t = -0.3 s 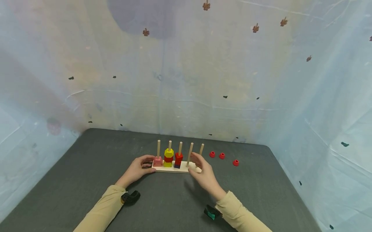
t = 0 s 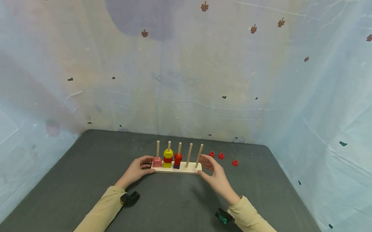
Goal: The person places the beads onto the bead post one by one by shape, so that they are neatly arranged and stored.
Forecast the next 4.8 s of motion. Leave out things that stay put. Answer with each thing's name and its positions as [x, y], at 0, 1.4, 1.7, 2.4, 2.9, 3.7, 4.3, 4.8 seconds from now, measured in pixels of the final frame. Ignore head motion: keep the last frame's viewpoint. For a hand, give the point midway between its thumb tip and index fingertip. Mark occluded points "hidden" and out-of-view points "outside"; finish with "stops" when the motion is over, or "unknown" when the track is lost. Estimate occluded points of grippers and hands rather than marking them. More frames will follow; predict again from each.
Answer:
red ring bead: [235, 163] [235, 163] [235, 163] [235, 162] [235, 162] [230, 144] [208, 134] [194, 140]
right hand: [197, 163] [236, 153] [237, 158] [233, 162] [233, 163] [226, 145] [206, 136] [192, 141]

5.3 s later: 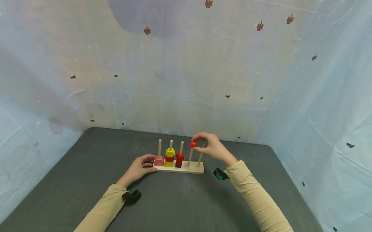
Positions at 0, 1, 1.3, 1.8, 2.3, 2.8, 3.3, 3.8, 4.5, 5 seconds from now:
red ring bead: [193, 144] [189, 165] stops
right hand: [190, 146] [187, 166] [186, 166] [192, 162] [205, 155] [219, 149] [223, 153] [221, 156] stops

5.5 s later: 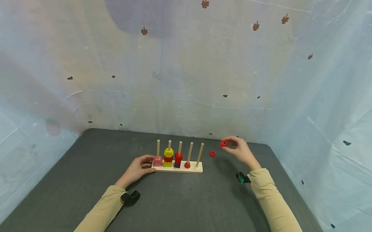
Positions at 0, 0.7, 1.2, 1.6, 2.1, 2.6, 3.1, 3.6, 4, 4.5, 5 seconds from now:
red ring bead: [223, 144] [203, 137] [194, 141] [192, 144] [189, 155] [188, 162] stops
right hand: [220, 145] [202, 139] [191, 142] [190, 145] [188, 155] [186, 163] [188, 162] [201, 156] [210, 152] [213, 151] [210, 154]

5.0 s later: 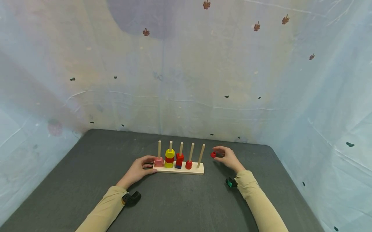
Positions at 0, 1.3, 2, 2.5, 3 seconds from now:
red ring bead: [213, 155] [217, 145] [199, 139] [193, 143] [191, 156]
right hand: [211, 154] [214, 146] [197, 141] [190, 145] [189, 154]

